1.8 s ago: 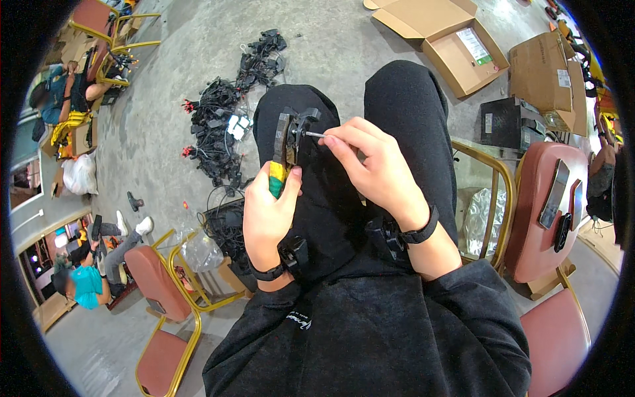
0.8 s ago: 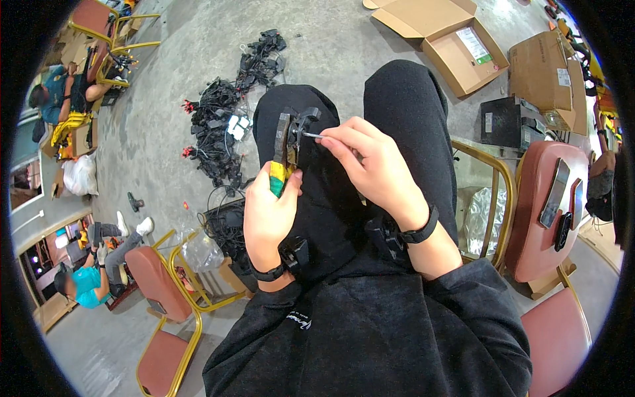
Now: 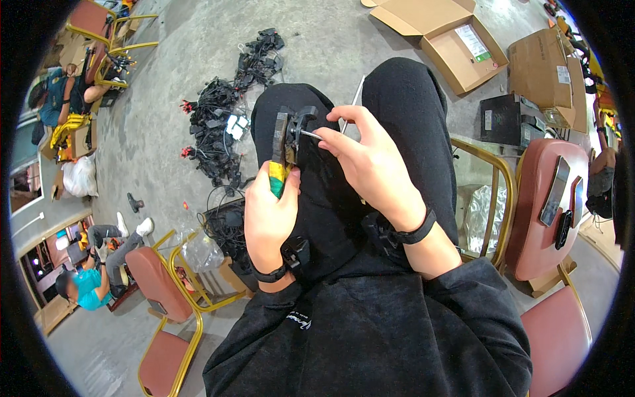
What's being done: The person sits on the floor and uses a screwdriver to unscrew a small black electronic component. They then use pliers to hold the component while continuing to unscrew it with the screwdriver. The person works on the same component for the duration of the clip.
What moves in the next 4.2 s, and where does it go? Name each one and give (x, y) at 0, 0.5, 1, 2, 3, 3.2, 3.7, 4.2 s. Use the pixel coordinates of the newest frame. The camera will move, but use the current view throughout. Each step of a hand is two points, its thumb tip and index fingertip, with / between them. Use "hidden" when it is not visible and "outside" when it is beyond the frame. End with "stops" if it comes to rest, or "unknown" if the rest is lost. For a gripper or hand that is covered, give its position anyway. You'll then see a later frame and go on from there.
silver L-shaped hex key: (344, 127) (330, 136) (343, 127) (341, 127) (342, 127) (329, 138) (344, 125) (325, 141)
right hand: (324, 147)/(323, 132) (329, 138)/(323, 138) (322, 144)/(320, 130) (321, 150)/(320, 134) (322, 142)/(323, 134) (322, 150)/(322, 147) (323, 147)/(323, 133) (323, 151)/(323, 141)

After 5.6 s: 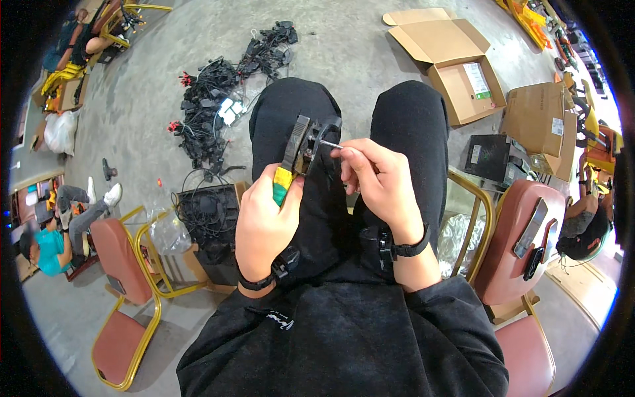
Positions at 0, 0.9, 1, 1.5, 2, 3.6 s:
silver L-shaped hex key: (342, 148) (340, 147) (348, 163) (342, 144) (359, 140) (335, 150)
right hand: (342, 153)/(334, 155) (340, 149)/(329, 151) (347, 143)/(327, 156) (343, 146)/(335, 148) (334, 155)/(333, 138) (332, 158)/(325, 156)

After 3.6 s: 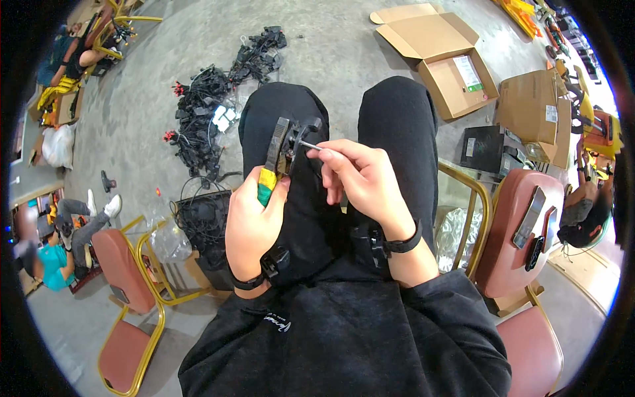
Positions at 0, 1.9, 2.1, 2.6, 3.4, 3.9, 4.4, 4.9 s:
silver L-shaped hex key: (321, 150) (322, 146) (326, 143) (343, 141) (326, 147) (335, 148) (342, 143) (342, 139)
right hand: (319, 158)/(313, 157) (324, 153)/(322, 148) (325, 149)/(325, 142) (316, 160)/(316, 143) (325, 150)/(320, 149) (316, 158)/(317, 145) stops

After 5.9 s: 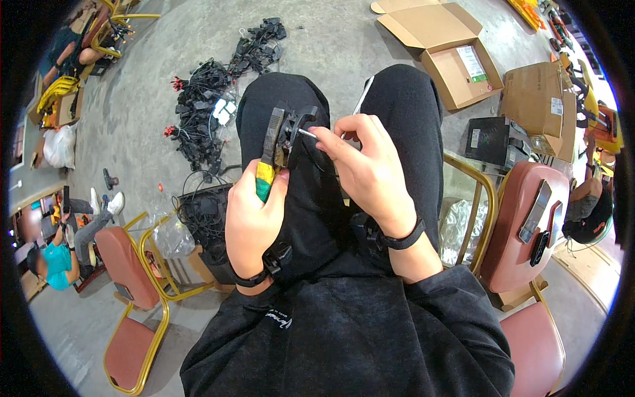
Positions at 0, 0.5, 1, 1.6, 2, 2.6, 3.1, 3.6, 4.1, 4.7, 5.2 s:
pliers with green and yellow handles: (266, 167) (265, 167) (266, 167) (266, 167) (268, 167) (266, 166) (266, 166) (272, 167) (289, 189) (298, 201) (255, 187)
silver L-shaped hex key: (344, 135) (340, 132) (324, 138) (323, 139) (324, 138) (344, 131) (321, 139) (377, 126) (345, 151) (366, 193) (521, 202)
black plastic lever component with wire: (295, 129) (295, 129) (295, 129) (295, 130) (299, 130) (296, 129) (295, 128) (301, 131) (316, 157) (378, 180) (527, 198)
left hand: (285, 171)/(273, 174) (278, 174)/(275, 173) (285, 173)/(273, 175) (278, 174)/(275, 173) (285, 171)/(277, 174) (280, 173)/(276, 172) (283, 170)/(274, 173) (289, 174)/(272, 170) (295, 195)/(282, 178) (302, 216)/(287, 196) (273, 199)/(272, 192)
right hand: (326, 149)/(318, 132) (318, 150)/(317, 134) (319, 147)/(315, 130) (319, 149)/(316, 137) (322, 141)/(315, 144) (317, 147)/(317, 132) (319, 147)/(318, 139) (359, 118)/(351, 121) (313, 158)/(311, 145) (377, 177)/(373, 161) (535, 188)/(524, 190)

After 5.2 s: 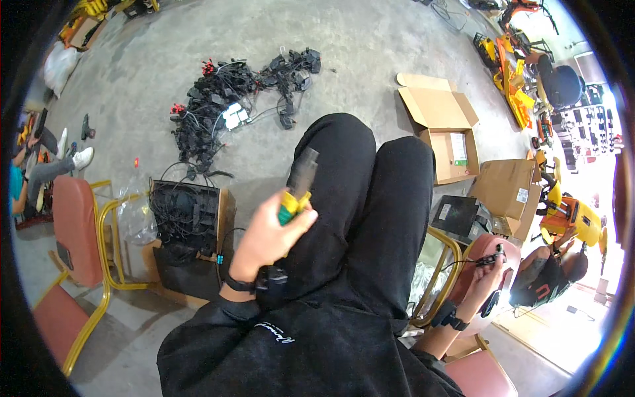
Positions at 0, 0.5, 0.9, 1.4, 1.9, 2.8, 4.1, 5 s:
pliers with green and yellow handles: (294, 198) (261, 130) (271, 122) (272, 123) (270, 107) (396, 200) (367, 208) (361, 202)
silver L-shaped hex key: (484, 262) hidden hidden hidden hidden hidden (415, 202) (399, 201)
black plastic lever component with wire: (288, 121) (288, 121) (285, 127) (285, 128) (293, 109) (429, 201) (414, 190) (403, 186)
left hand: (311, 214)/(305, 208) (274, 129)/(269, 131) (284, 127)/(274, 132) (289, 128)/(280, 130) (299, 111)/(283, 107) (418, 228)/(399, 198) (371, 219)/(364, 198) (357, 214)/(363, 187)
right hand: (497, 252)/(489, 253) (388, 254)/(389, 264) (377, 254)/(377, 263) (374, 253)/(373, 261) (424, 215)/(420, 218) (401, 232)/(412, 187) (384, 223)/(401, 175) (372, 216)/(386, 187)

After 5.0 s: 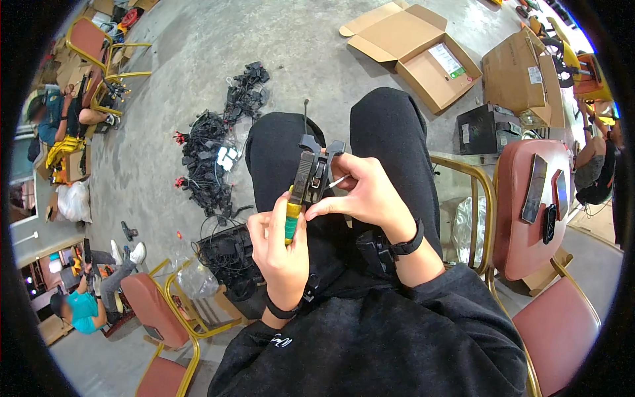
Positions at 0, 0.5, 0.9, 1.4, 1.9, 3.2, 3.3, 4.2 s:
pliers with green and yellow handles: (294, 206) (294, 212) (294, 204) (295, 201) (293, 219) (269, 203) (276, 202) (279, 191)
silver L-shaped hex key: (339, 181) (342, 188) (335, 183) (336, 179) (342, 198) (325, 177) (324, 171) (327, 159)
black plastic lever component with wire: (319, 171) (319, 177) (317, 169) (317, 166) (318, 185) (283, 170) (291, 167) (300, 155)
left hand: (301, 217)/(282, 195) (305, 216)/(285, 199) (301, 211)/(287, 192) (308, 208)/(293, 192) (312, 219)/(287, 193) (288, 204)/(288, 197) (293, 204)/(290, 195) (294, 199)/(280, 192)
right hand: (308, 215)/(323, 173) (311, 226)/(316, 175) (304, 216)/(320, 176) (306, 209)/(318, 172) (309, 235)/(315, 179) (325, 182)/(310, 197) (323, 174)/(314, 194) (324, 157)/(314, 179)

